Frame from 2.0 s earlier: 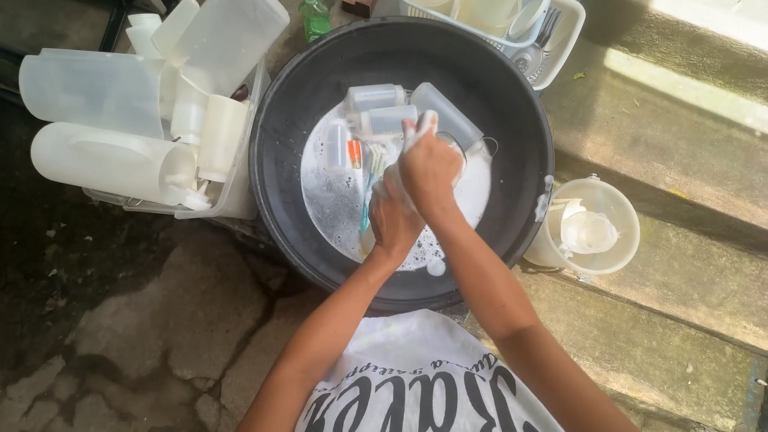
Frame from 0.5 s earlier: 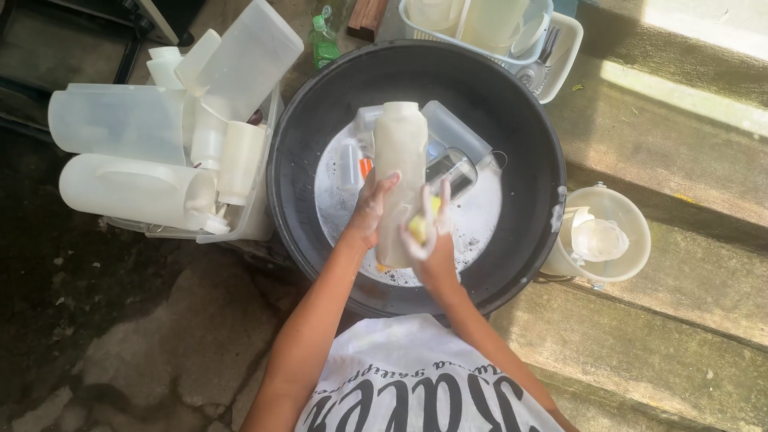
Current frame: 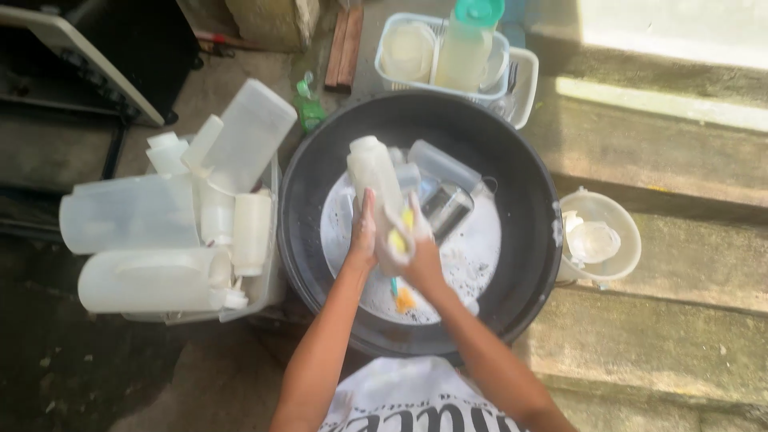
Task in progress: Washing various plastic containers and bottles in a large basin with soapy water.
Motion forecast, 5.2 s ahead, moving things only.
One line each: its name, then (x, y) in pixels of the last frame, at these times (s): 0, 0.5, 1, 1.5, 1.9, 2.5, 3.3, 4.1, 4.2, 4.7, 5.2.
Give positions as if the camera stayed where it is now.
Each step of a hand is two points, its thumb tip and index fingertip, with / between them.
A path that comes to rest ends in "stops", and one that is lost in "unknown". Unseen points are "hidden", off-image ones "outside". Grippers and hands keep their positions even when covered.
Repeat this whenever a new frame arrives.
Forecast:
tall white plastic bottle: (379, 194) (388, 192) (416, 217) (432, 199) (457, 231) (437, 226) (430, 228) (495, 273) (463, 296) (335, 253) (346, 202)
yellow-green sponge: (402, 230) (397, 175) (446, 234) (487, 217) (463, 161) (452, 179) (468, 246) (541, 274) (504, 280) (421, 279) (482, 247)
teal toothbrush: (394, 283) (394, 283) (394, 283) (394, 283) (394, 283) (394, 283) (394, 283) (394, 283) (394, 283) (395, 247) (435, 221)
left hand: (373, 196)/(383, 189) (382, 180)/(398, 176) (402, 188)/(419, 190) (446, 202)/(415, 186) (477, 254)/(445, 208) (456, 259)/(414, 214) (413, 214)/(420, 205) (472, 236)/(504, 253) (461, 249)/(486, 264) (304, 236)/(343, 227) (321, 193)/(348, 181)
right hand: (384, 236)/(391, 201) (395, 187)/(399, 159) (439, 230)/(453, 216) (483, 198)/(473, 201) (480, 156)/(476, 154) (428, 174)/(453, 174) (452, 245)/(456, 226) (518, 286)/(531, 249) (491, 292)/(484, 251) (392, 278)/(397, 276) (464, 254)/(470, 255)

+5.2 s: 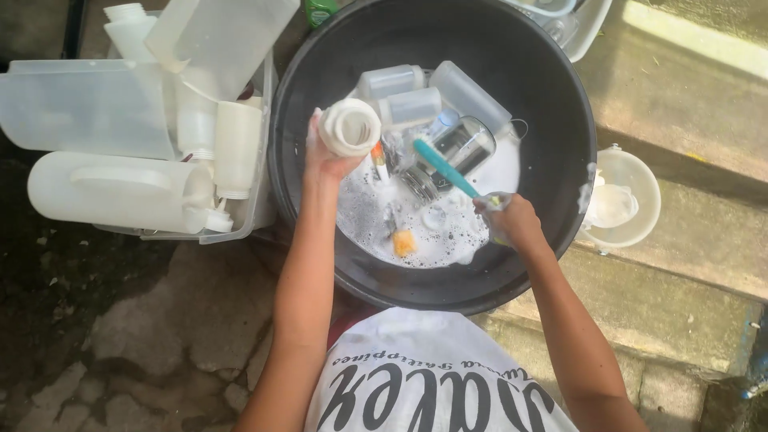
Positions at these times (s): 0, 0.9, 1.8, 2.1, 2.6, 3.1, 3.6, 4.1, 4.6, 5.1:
tall white plastic bottle: (346, 130) (341, 139) (380, 137) (399, 132) (412, 131) (402, 131) (382, 140) (411, 130) (410, 144) (395, 133)
yellow-green sponge: (494, 206) (464, 155) (533, 238) (482, 212) (504, 219) (525, 227) (546, 235) (499, 253) (488, 263) (493, 268)
orange bottle brush: (388, 192) (448, 149) (538, 201) (514, 190) (484, 192) (464, 196) (465, 195) (475, 198) (468, 215) (459, 204)
teal toothbrush: (449, 172) (426, 135) hidden hidden hidden hidden hidden hidden hidden hidden
left hand: (316, 113)/(350, 103) (312, 125)/(347, 118) (368, 109)/(391, 103) (395, 116)/(401, 114) (412, 123)/(391, 110) (409, 122)/(375, 111) (347, 106)/(359, 101) (379, 131)/(330, 119) (389, 120)/(388, 101) (362, 120)/(369, 107)
right hand: (473, 212)/(478, 212) (443, 150)/(442, 146) (562, 179)/(549, 207) (486, 186)/(473, 189) (485, 205)/(497, 190) (483, 213)/(484, 208) (484, 211)/(486, 198) (486, 214)/(487, 201) (476, 215)/(476, 207) (478, 227)/(481, 221)

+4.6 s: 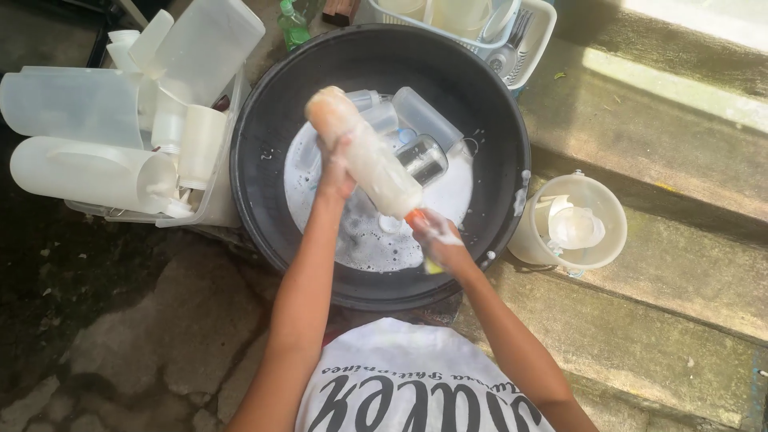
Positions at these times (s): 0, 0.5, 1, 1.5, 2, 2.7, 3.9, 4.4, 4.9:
tall white plastic bottle: (364, 151) (351, 142) (312, 127) (325, 121) (328, 106) (323, 93) (309, 77) (391, 48) (599, 224)
yellow-green sponge: (433, 263) (435, 266) (437, 269) (438, 273) (431, 269) (419, 264) (441, 281) (507, 286) (564, 291)
orange bottle brush: (414, 216) (400, 202) (386, 203) (389, 196) (377, 180) (369, 172) (388, 187) (399, 195) (350, 172)
left hand: (341, 127)/(347, 116) (318, 127)/(330, 121) (296, 112)/(318, 106) (312, 113)/(333, 107) (333, 107)/(332, 101) (324, 107)/(334, 95) (326, 92)/(332, 88) (394, 102)/(363, 68) (558, 234)/(554, 225)
right hand: (420, 216)/(424, 211) (417, 223)/(421, 219) (427, 246)/(431, 234) (414, 232)/(418, 225) (414, 234)/(417, 224) (396, 226)/(401, 213) (415, 232)/(414, 233) (414, 241)/(431, 237) (578, 250)/(565, 257)

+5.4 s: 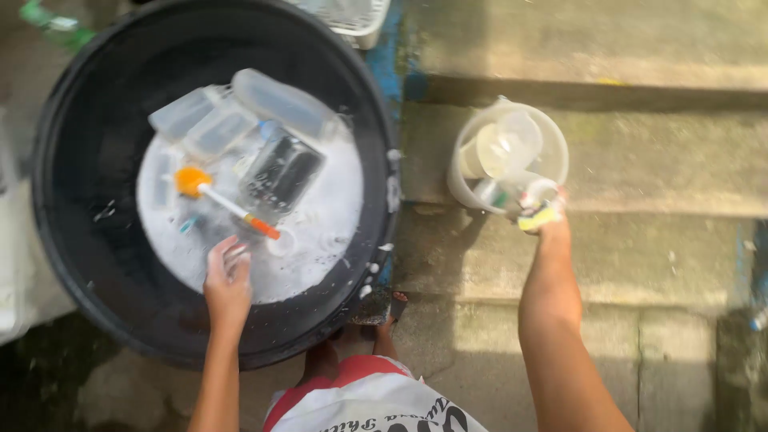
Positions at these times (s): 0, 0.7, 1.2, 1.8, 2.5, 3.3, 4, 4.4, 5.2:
tall white plastic bottle: (518, 192) (513, 210) stops
yellow-green sponge: (536, 217) (485, 218) (293, 208) (239, 131) hidden hidden (302, 150) (335, 135) (280, 154)
small clear plastic bottle: (161, 182) (161, 182) (168, 181) (108, 229) (144, 306) (202, 236) (212, 250) (176, 262) (235, 255)
left hand: (252, 250)/(241, 232) (229, 178)/(178, 172) (242, 174)/(227, 164) (217, 189)/(242, 186) (276, 255)/(251, 182) (305, 223)/(252, 175) (262, 197)/(288, 170) (232, 191)/(286, 190) (251, 193)/(285, 168)
right hand: (549, 168)/(531, 183) (502, 160)/(520, 167) (285, 184)/(291, 183) (240, 138)/(247, 130) (254, 141)/(268, 159) (257, 150)/(282, 149) (275, 130)/(294, 127) (325, 135)/(342, 137) (265, 164)/(258, 140)

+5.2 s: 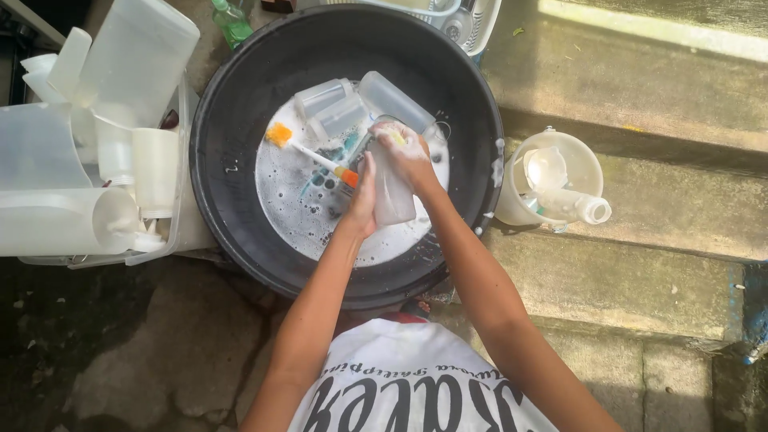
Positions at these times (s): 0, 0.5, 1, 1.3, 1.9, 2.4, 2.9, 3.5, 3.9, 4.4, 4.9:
yellow-green sponge: (396, 137) (407, 174) (396, 136) (365, 129) (390, 164) (446, 189) (596, 199) (576, 173) (431, 175) (323, 193) (357, 213)
small clear plastic bottle: (391, 186) (375, 147) (366, 135) (364, 160) (357, 163) (404, 195) (567, 189) (559, 188) stops
small clear plastic bottle: (337, 118) (337, 118) (337, 118) (337, 118) (337, 118) (337, 118) (337, 118) (332, 126) (297, 133) (228, 142) (285, 146)
left hand: (374, 162)/(388, 154) (365, 162)/(363, 148) (357, 136)/(358, 121) (348, 144)/(371, 136) (352, 144)/(374, 144) (407, 176)/(431, 179) (464, 188)/(452, 171) (330, 153)/(310, 116) (306, 144)/(307, 132) (266, 157)/(289, 133) (293, 161)/(293, 146)
right hand: (386, 142)/(379, 126) (386, 173)/(390, 148) (391, 144)/(398, 120) (364, 155)/(358, 120) (377, 177)/(395, 150) (436, 192)/(447, 179) (560, 190)/(599, 197) (556, 167)/(574, 166) (407, 168)/(407, 173) (301, 186)/(296, 198) (324, 198)/(333, 195)

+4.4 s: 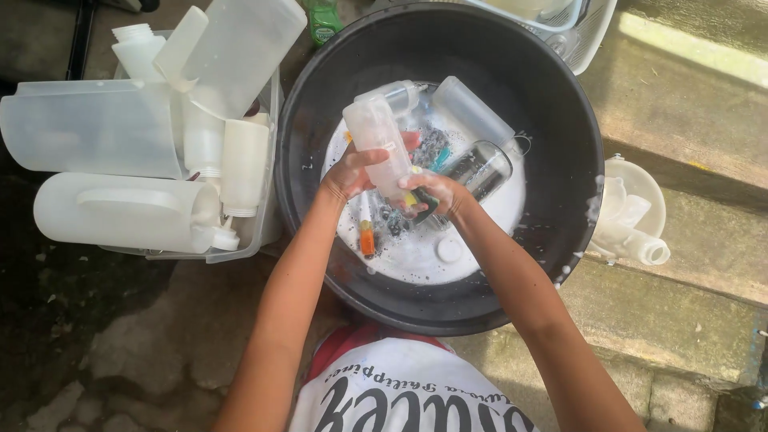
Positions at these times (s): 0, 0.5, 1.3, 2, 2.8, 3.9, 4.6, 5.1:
yellow-green sponge: (420, 196) (445, 219) (430, 190) (474, 205) (435, 190) (397, 162) (435, 211) (446, 211)
small clear plastic bottle: (378, 146) (411, 149) (393, 158) (387, 159) (420, 183) (414, 241) (413, 210) (427, 215)
left hand: (384, 155)/(401, 129) (394, 157)/(384, 135) (404, 142)/(401, 115) (391, 135)/(373, 121) (388, 159)/(372, 149) (400, 174)/(421, 173) stops
right hand: (402, 186)/(387, 194) (415, 199)/(418, 194) (398, 197)/(407, 186) (414, 196)/(429, 169) (432, 189)/(446, 170) (409, 175)/(400, 155) (419, 225)/(438, 210) (450, 218)/(451, 208)

